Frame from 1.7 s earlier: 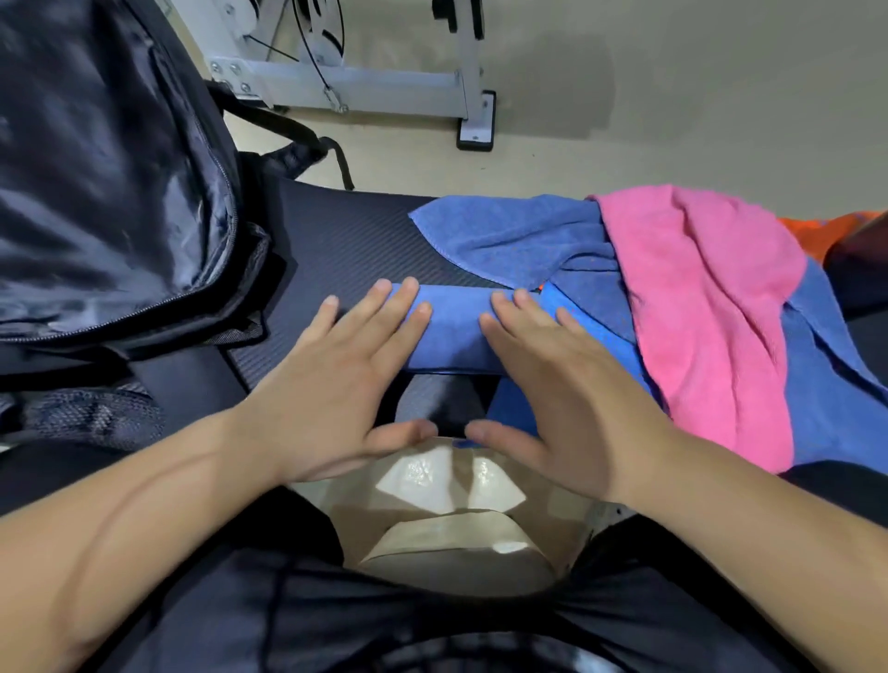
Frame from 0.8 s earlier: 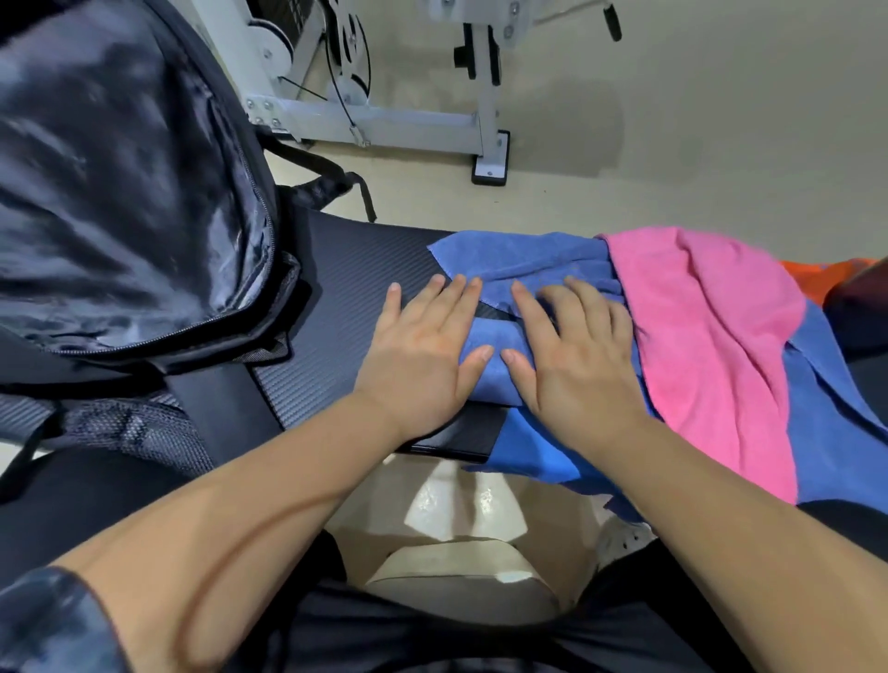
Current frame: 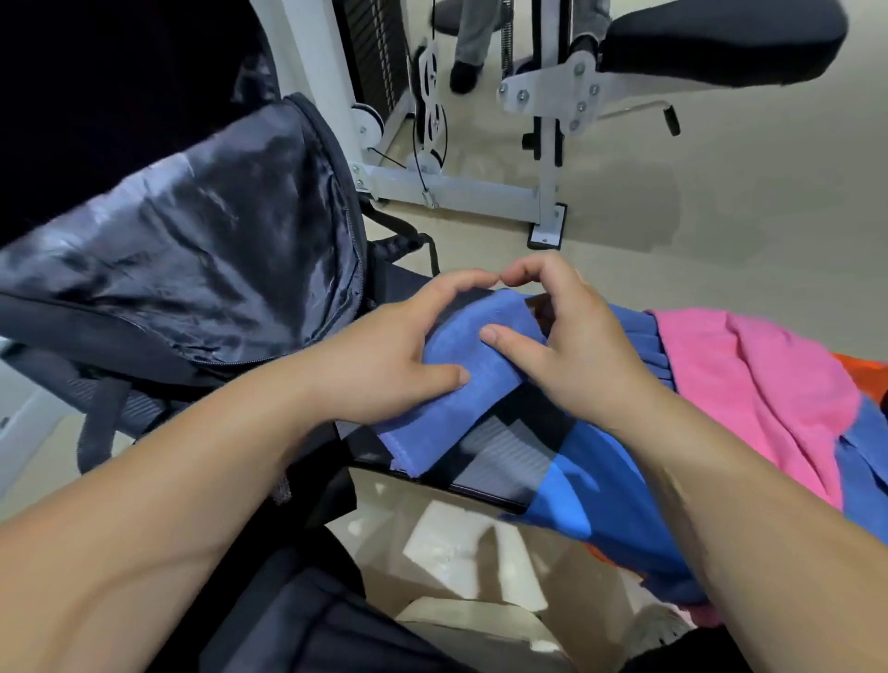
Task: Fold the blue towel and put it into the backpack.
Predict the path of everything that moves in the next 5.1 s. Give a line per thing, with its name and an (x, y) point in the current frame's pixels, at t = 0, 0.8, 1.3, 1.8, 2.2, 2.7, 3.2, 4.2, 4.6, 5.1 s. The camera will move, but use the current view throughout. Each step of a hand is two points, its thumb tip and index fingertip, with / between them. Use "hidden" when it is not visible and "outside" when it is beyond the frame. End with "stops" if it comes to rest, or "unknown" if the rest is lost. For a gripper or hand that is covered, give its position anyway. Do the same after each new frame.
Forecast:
folded blue towel: (462, 377) (76, 206) (118, 167) (214, 192) (339, 257) (353, 270) (358, 280) (353, 226) hidden hidden
black backpack: (173, 222) (173, 222) (159, 191) (252, 226) (252, 228) (240, 224) (226, 225) (232, 230) (123, 199) outside
left hand: (463, 373)/(496, 274) (106, 173)/(117, 112) (157, 146)/(169, 57) (228, 190)/(259, 119) (348, 253)/(374, 202) (353, 282)/(381, 230) (348, 301)/(381, 244) (378, 356)/(395, 287) (267, 323)/(282, 239) (204, 307)/(196, 223)
right hand: (488, 329)/(503, 282) (250, 204)/(209, 122) (288, 218)/(277, 208) (451, 290)/(434, 284) (453, 299)/(435, 288) (452, 297)/(437, 284) (468, 293)/(455, 279) (404, 376)/(468, 213) (307, 333)/(351, 180) (243, 294)/(257, 182)

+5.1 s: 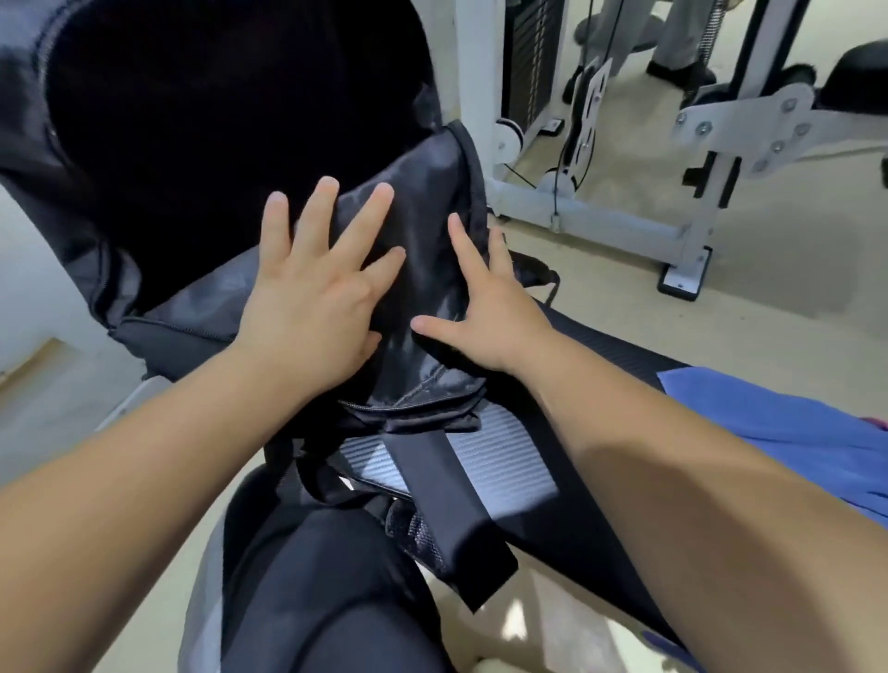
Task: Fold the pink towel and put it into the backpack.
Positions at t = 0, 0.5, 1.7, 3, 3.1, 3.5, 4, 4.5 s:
pink towel: outside outside outside (859, 633) (863, 630) (782, 592) (872, 591) (780, 596)
black backpack: (250, 208) (639, 419) stops
left hand: (377, 334)/(387, 248) (754, 504)/(747, 416) outside (739, 572)/(748, 556) (735, 549)/(738, 537) (703, 558)/(665, 509) (805, 563)/(744, 522) (653, 567)/(641, 539)
right hand: (413, 325)/(453, 212) (782, 500)/(806, 444) outside outside outside outside/(869, 652) outside outside

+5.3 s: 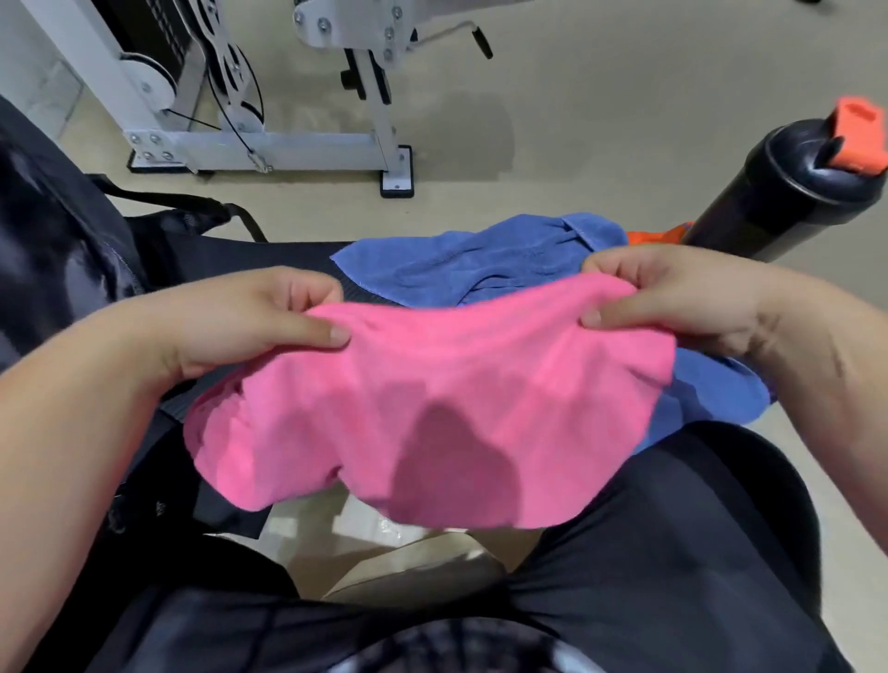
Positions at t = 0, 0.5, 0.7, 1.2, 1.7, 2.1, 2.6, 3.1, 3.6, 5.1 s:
pink towel: (437, 409) (437, 348) (438, 341) (449, 325) (418, 324) (423, 332) (456, 343) (435, 336) (432, 343) (475, 320)
left hand: (353, 345)/(316, 339) (369, 261)/(368, 263) (352, 227)/(353, 231) (463, 335)/(444, 275) (529, 369)/(508, 287) (532, 378)/(507, 288) (465, 317)/(439, 261) (307, 342)/(281, 338) (282, 334)/(293, 332) (336, 341)/(317, 348)
right hand: (582, 330)/(599, 309) (574, 227)/(587, 205) (557, 218)/(583, 180) (489, 331)/(497, 276) (578, 338)/(614, 342) (593, 374)/(598, 333) (513, 306)/(528, 283) (396, 343)/(409, 276) (389, 320)/(396, 271) (376, 350)/(355, 348)

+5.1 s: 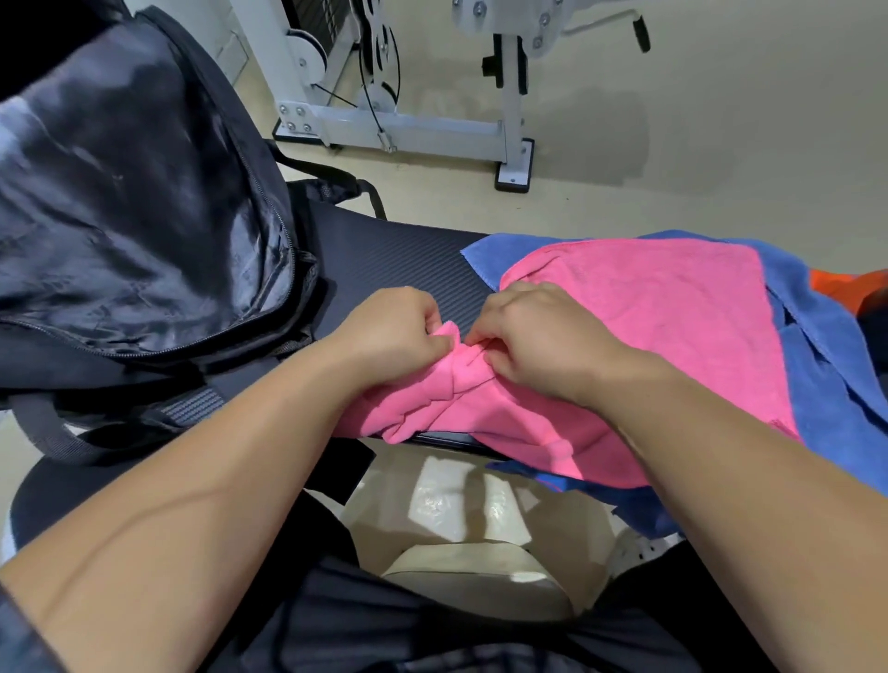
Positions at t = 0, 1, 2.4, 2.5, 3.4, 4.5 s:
pink towel: (604, 340) (555, 325) (604, 337) (594, 329) (434, 327) (578, 324)
left hand: (452, 333)/(431, 336) (359, 306)/(337, 234) (430, 429)/(409, 391) (403, 414)/(399, 402) (195, 258)/(137, 283) (596, 439)/(601, 424)
right hand: (492, 351)/(468, 344) (407, 311)/(413, 246) (431, 365)/(413, 307) (447, 370)/(432, 333) (361, 107)/(337, 153) (638, 272)/(626, 225)

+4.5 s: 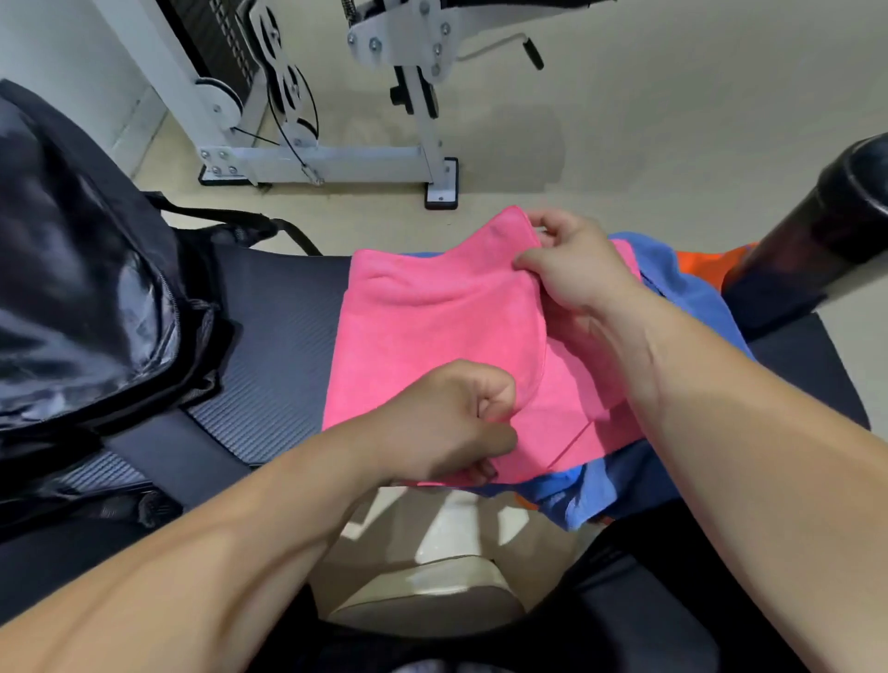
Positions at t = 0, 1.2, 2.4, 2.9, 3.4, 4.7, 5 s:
pink towel: (465, 333) (463, 373) (379, 375) (391, 376) (396, 368) (385, 362) (388, 360)
left hand: (490, 441)/(481, 426) (361, 349)/(328, 369) (239, 361)/(233, 370) (410, 375)/(397, 350) (424, 355)/(410, 312) (465, 453)/(426, 439) (445, 455)/(422, 450)
right hand: (520, 276)/(504, 234) (383, 242)/(378, 252) (250, 336)/(261, 291) (449, 344)/(448, 327) (449, 307)/(456, 263) (451, 304)/(446, 267) (455, 301)/(459, 264)

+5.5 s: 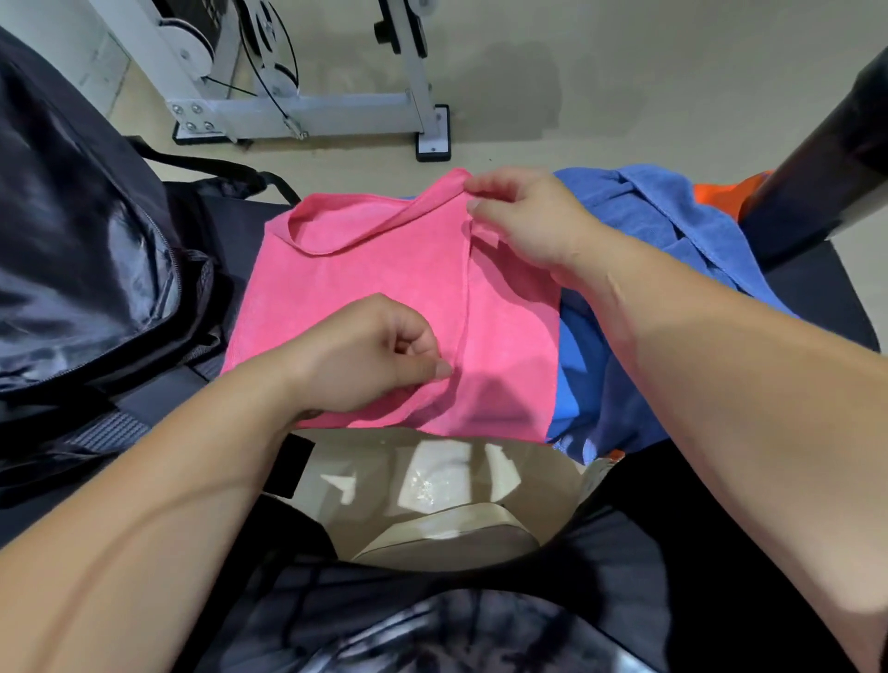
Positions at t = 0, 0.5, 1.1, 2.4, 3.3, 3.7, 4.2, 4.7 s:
pink towel: (409, 298) (420, 313) (426, 315) (433, 324) (429, 322) (426, 325) (425, 298) (419, 288)
left hand: (448, 371)/(423, 383) (541, 413)/(518, 426) (562, 395)/(528, 410) (389, 264)/(361, 214) (334, 185)/(333, 209) (331, 190)/(331, 188) (322, 159)/(313, 164) (293, 231)/(291, 228)
right hand: (471, 210)/(466, 191) (549, 258)/(536, 212) (535, 260)/(546, 216) (503, 225)/(503, 192) (513, 223)/(521, 210) (519, 225)/(517, 216) (523, 162)/(525, 154) (520, 247)/(526, 230)

